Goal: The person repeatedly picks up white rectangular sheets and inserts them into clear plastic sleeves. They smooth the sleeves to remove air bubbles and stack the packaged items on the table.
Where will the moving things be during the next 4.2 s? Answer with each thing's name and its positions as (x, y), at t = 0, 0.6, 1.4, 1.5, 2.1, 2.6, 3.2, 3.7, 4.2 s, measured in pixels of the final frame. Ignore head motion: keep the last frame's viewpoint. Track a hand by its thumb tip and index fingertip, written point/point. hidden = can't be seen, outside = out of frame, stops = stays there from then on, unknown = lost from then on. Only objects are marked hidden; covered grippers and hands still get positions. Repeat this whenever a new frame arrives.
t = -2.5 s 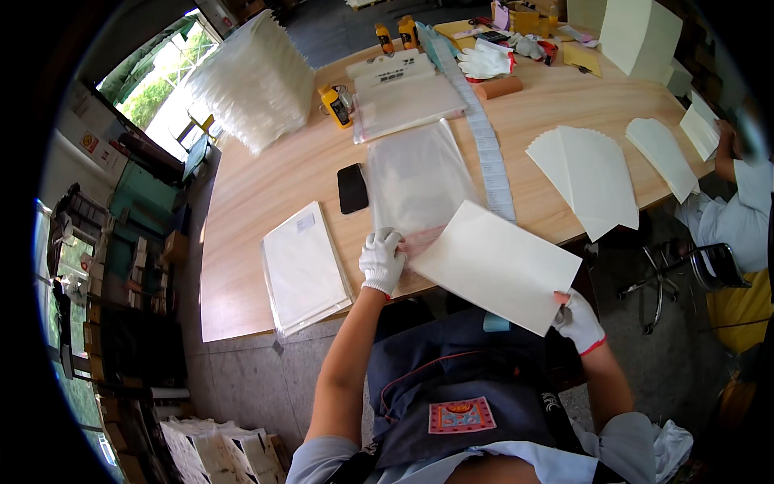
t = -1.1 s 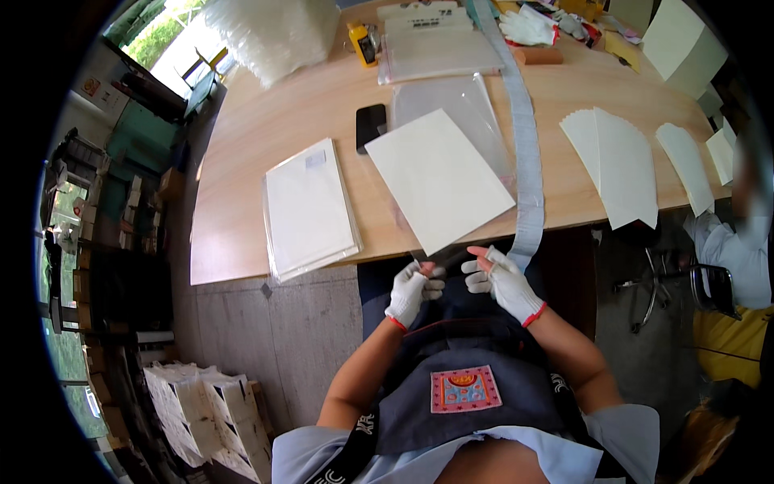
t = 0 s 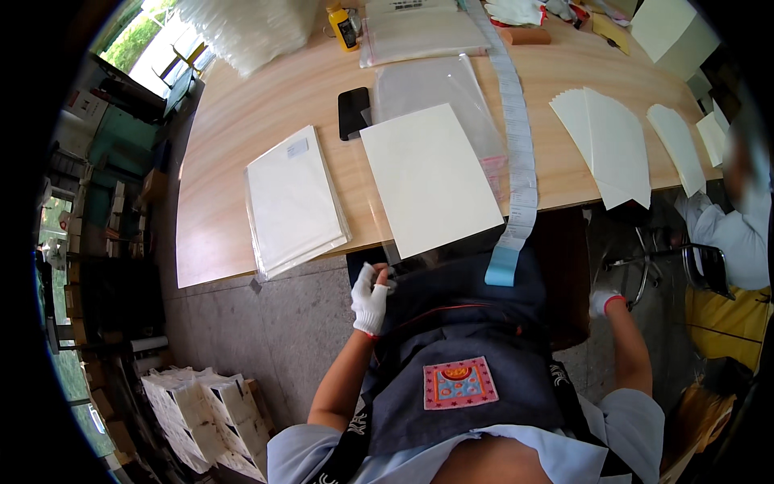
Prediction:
white rectangular sheet: (431, 179) (421, 183) (416, 180) (413, 179) (417, 180) (417, 189) (432, 232) (412, 225) (287, 198)
clear plastic sleeve: (428, 185) (417, 185) (413, 182) (410, 181) (414, 182) (414, 192) (429, 233) (410, 226) (286, 199)
long blue strip of labels: (515, 115) (515, 115) (515, 113) (518, 113) (522, 110) (507, 97) stops
small printed label: hidden hidden hidden hidden hidden (465, 189) (442, 174) (417, 167) (289, 153)
left hand: (389, 272)/(388, 270) (387, 256)/(381, 262) (469, 243)/(477, 220) (473, 234)/(482, 209) (509, 245)/(514, 245) (387, 262)/(382, 264) (398, 300)/(395, 304) (382, 290)/(379, 274) (273, 266)/(265, 250)
right hand: (592, 300)/(596, 293) (486, 230)/(494, 220) (511, 243)/(517, 229) (519, 247)/(524, 230) (547, 255)/(558, 251) (480, 180)/(477, 180) (451, 159)/(454, 159) (474, 267)/(473, 270) (335, 224)/(350, 216)

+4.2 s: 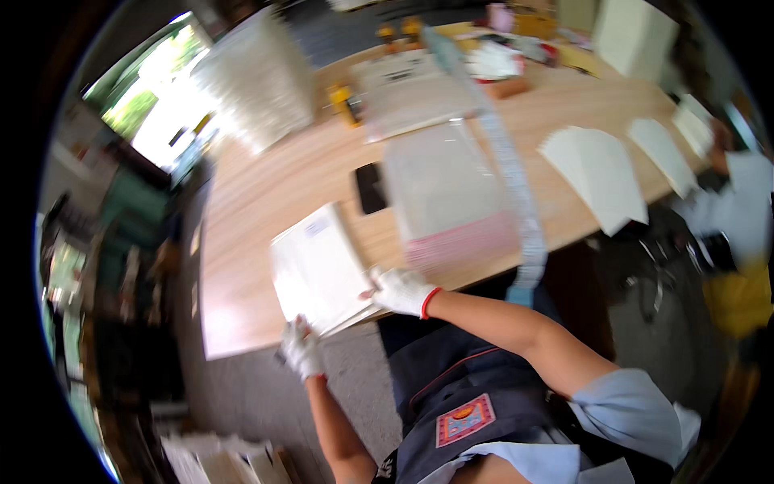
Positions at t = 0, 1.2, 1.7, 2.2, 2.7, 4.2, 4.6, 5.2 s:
white rectangular sheet: (608, 179) (608, 172) (590, 189) (522, 263) (496, 263) (447, 232) (448, 241) (442, 245)
clear plastic sleeve: (447, 194) (447, 194) (447, 191) (443, 188) (448, 203) (445, 236) (448, 248) (439, 248)
left hand: (307, 334)/(298, 318) (444, 292)/(444, 268) (444, 268)/(443, 250) (419, 260)/(422, 247) (438, 262)/(432, 252) (431, 315)/(439, 320) (421, 330)/(427, 332) (425, 318)/(417, 325)
right hand: (369, 291)/(381, 283) (619, 199)/(614, 201) (635, 221)/(635, 216) (578, 288)/(568, 280) (550, 293)/(537, 291) (451, 325)/(452, 319) (602, 309)/(610, 308) (503, 274)/(510, 269)

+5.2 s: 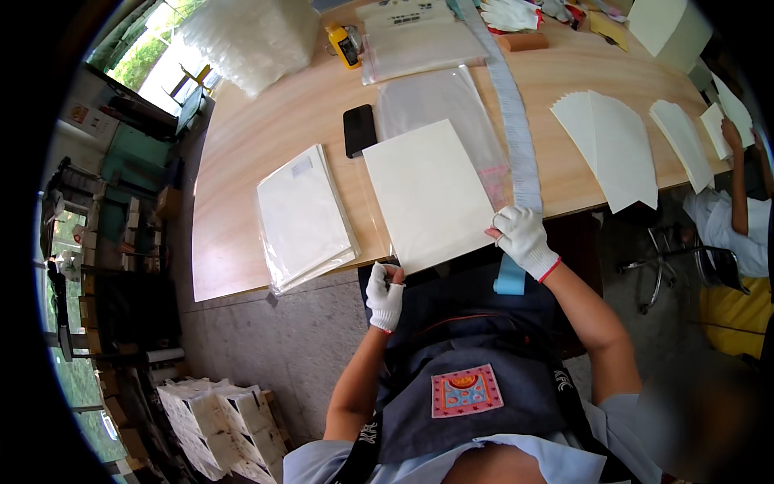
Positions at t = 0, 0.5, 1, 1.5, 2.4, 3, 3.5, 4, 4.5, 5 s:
white rectangular sheet: (429, 195) (429, 189) (429, 193) (429, 193) (438, 234) (402, 221) (306, 212) stops
white rectangular sheet: (623, 149) (623, 149) (623, 149) (623, 149) (623, 149) (623, 149) (623, 149) (623, 149) (624, 154) (644, 149)
clear plastic sleeve: (426, 197) (427, 191) (426, 195) (426, 195) (435, 236) (399, 221) (305, 213) stops
long blue strip of labels: (515, 121) (515, 121) (518, 130) (513, 93) (517, 109) stops
small printed label: hidden hidden hidden hidden (447, 178) (413, 165) (309, 167) stops
left hand: (404, 270)/(395, 277) (437, 269)/(440, 250) (501, 261)/(493, 244) (509, 248)/(510, 250) (413, 307)/(416, 305) (359, 287)/(361, 274) (286, 276)/(276, 266) (294, 268)/(269, 258) (336, 257)/(320, 237) (402, 231)/(401, 211)
right hand: (491, 232)/(499, 228) (468, 260)/(459, 242) (525, 259)/(532, 248) (541, 276)/(552, 269) (453, 169)/(460, 162) (459, 264)/(460, 265) (357, 233)/(370, 226) (638, 203)/(634, 202) (643, 198)/(640, 203) (644, 177)/(644, 177)

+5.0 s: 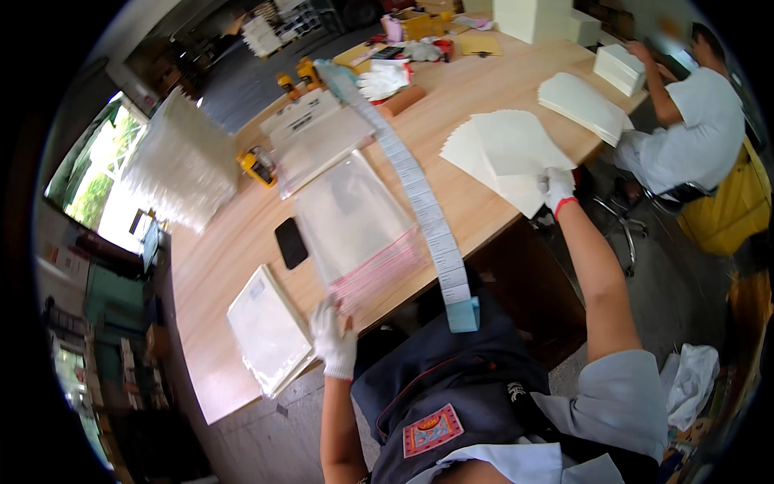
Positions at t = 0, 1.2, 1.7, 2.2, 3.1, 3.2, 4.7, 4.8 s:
white rectangular sheet: (522, 145) (411, 275) (403, 273) (396, 285) (350, 276) (350, 276) (359, 285) (359, 285)
clear plastic sleeve: (357, 230) (338, 238) (357, 255) (381, 275) (351, 280) (351, 280) (361, 291) (361, 291)
left hand: (343, 328)/(334, 313) (346, 303)/(342, 295) (370, 301)/(370, 292) (397, 342)/(397, 332) (372, 351)/(381, 352) (372, 352)/(381, 352) (363, 371)/(366, 370) (362, 373)/(357, 369)
right hand: (537, 168)/(537, 169) (474, 284)/(469, 286) (462, 274)/(456, 276) (449, 302)/(445, 304) (383, 348)/(383, 340) (384, 351)/(384, 343) (552, 282)/(555, 275) (541, 302)/(545, 291)

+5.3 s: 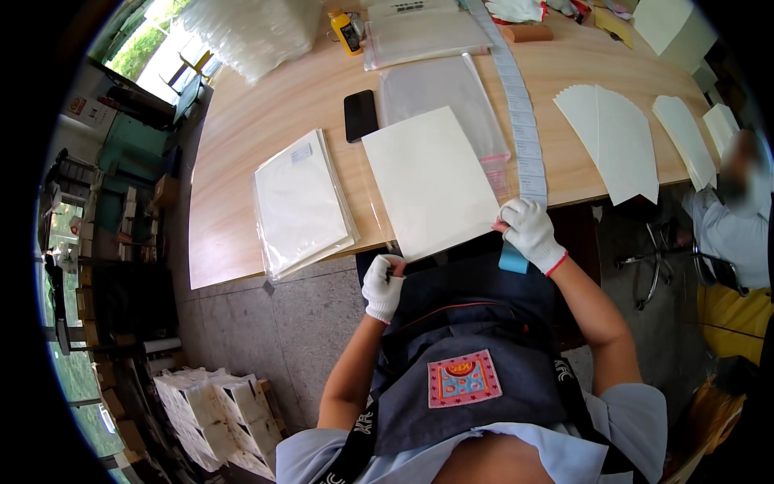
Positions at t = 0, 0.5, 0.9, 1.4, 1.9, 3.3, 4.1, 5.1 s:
white rectangular sheet: (431, 183) (425, 183) (424, 179) (427, 180) (426, 179) (310, 186) (302, 201) (302, 201)
white rectangular sheet: (626, 143) (626, 143) (626, 143) (626, 143) (626, 143) (626, 143) (626, 143) (575, 165)
clear plastic sleeve: (427, 185) (421, 185) (420, 181) (423, 182) (423, 180) (307, 189) (301, 202) (301, 202)
long blue strip of labels: (521, 114) (521, 114) (523, 104) (531, 95) (521, 90) stops
small printed label: hidden hidden hidden (541, 256) (482, 215) (320, 122) (306, 150) (306, 150)
left hand: (404, 263)/(396, 265) (383, 256)/(375, 251) (479, 235)/(480, 203) (523, 241)/(526, 244) (408, 249)/(409, 252) (281, 268)/(282, 256) (298, 262)/(286, 250) (423, 199)/(426, 184)
right hand: (497, 229)/(504, 221) (517, 203)/(520, 195) (524, 241)/(531, 233) (551, 263)/(561, 255) (500, 216)/(498, 212) (382, 217)/(396, 220) (621, 195)/(618, 195) (640, 202)/(633, 194)

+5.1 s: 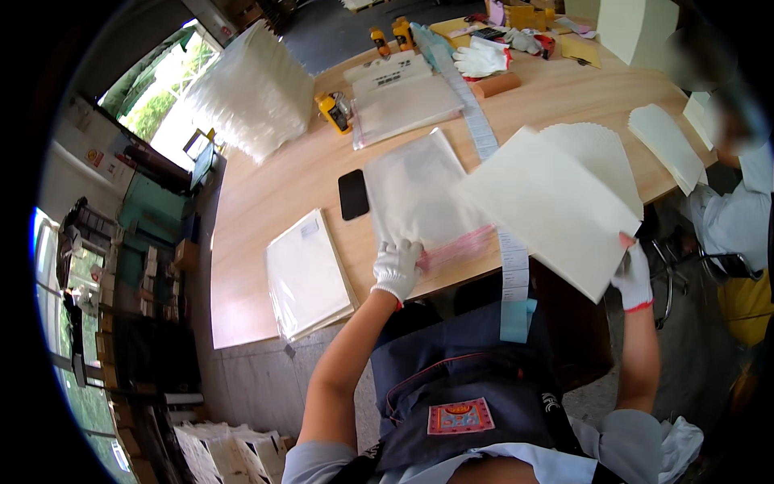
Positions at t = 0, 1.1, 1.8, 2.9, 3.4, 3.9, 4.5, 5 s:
white rectangular sheet: (550, 211) (476, 255) (438, 232) (428, 232) (431, 242) (424, 247) (419, 244) (417, 250)
clear plastic sleeve: (426, 202) (423, 211) (436, 236) (426, 236) (429, 248) (421, 250) (416, 246) (414, 252)
long blue strip of labels: (483, 137) (483, 137) (483, 137) (483, 137) (483, 137) (483, 137) (483, 137) (492, 188)
left hand: (414, 265)/(416, 251) (419, 251)/(409, 243) (439, 312)/(445, 311) (407, 315)/(413, 317) (396, 329)/(394, 323) (398, 314)/(392, 321) (434, 313)/(431, 291) (508, 298)/(511, 301)
right hand: (622, 229)/(614, 223) (544, 276)/(535, 270) (485, 295)/(473, 290) (431, 320)/(431, 312) (580, 304)/(590, 305) (487, 276)/(494, 271) (453, 305)/(450, 286) (536, 309)/(540, 295)

